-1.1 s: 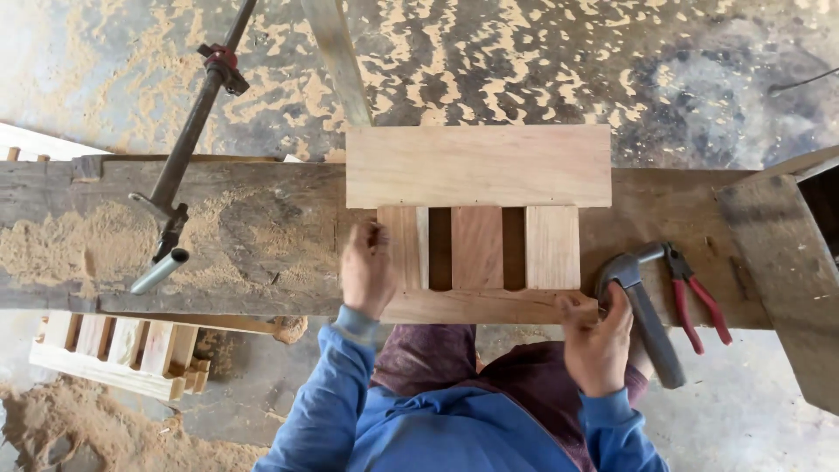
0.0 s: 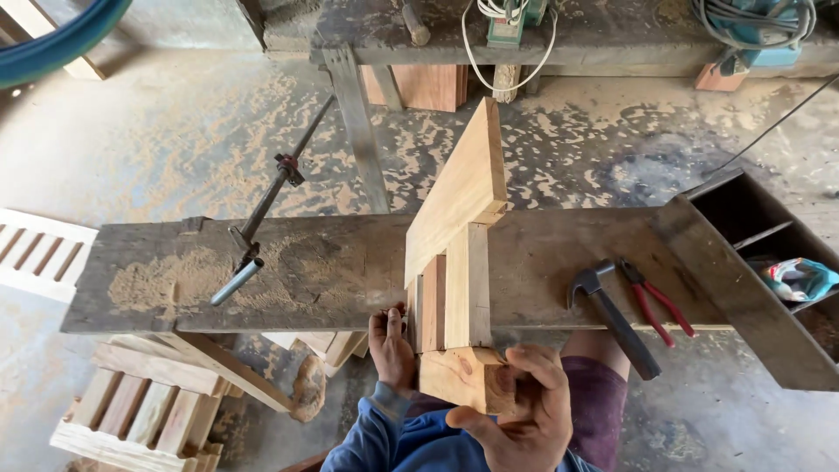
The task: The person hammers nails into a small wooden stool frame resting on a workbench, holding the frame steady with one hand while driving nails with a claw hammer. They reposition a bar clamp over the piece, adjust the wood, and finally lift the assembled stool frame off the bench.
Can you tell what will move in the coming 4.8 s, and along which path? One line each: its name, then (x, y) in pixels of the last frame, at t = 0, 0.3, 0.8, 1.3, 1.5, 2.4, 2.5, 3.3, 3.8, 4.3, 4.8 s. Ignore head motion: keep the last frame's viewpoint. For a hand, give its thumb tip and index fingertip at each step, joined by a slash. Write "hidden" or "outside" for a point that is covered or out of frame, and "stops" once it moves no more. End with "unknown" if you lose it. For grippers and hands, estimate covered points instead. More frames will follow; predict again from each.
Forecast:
small slatted wooden stool frame: (452, 262) (446, 260) (394, 258) (401, 256) (411, 259) (488, 293) (490, 296) (479, 292) (492, 315) stops
small metal nail: hidden (410, 344) (417, 344) (425, 343) (427, 350) hidden hidden hidden (627, 369) (658, 345) (677, 368)
left hand: (391, 311)/(398, 308) (391, 324)/(397, 322) (393, 376)/(384, 353) (411, 366)/(414, 356) (421, 363)/(423, 360) (473, 387)/(468, 373) (462, 373)/(452, 359) (493, 398)/(492, 384) (334, 321)/(326, 315) unknown
right hand: (456, 421)/(514, 352) (439, 428)/(481, 344) (389, 416)/(407, 339) (439, 391)/(437, 355) (457, 390)/(455, 367) unknown

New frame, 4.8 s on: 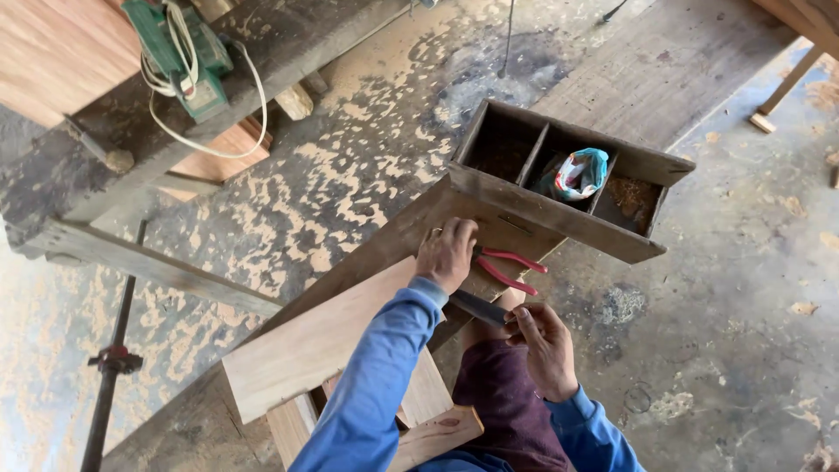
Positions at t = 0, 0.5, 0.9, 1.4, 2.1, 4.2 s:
small slatted wooden stool frame: (343, 378) (337, 362) (316, 375) outside outside hidden
small metal nail: (513, 316) (464, 336) hidden hidden hidden hidden
left hand: (469, 241)/(468, 232) (409, 463)/(368, 415) (353, 460)/(345, 418) outside outside (389, 420)/(397, 398)
right hand: (522, 311)/(512, 313) (467, 328)/(463, 329) (422, 303)/(426, 296) (418, 311)/(425, 299) (428, 307)/(438, 303) (512, 440)/(518, 431)

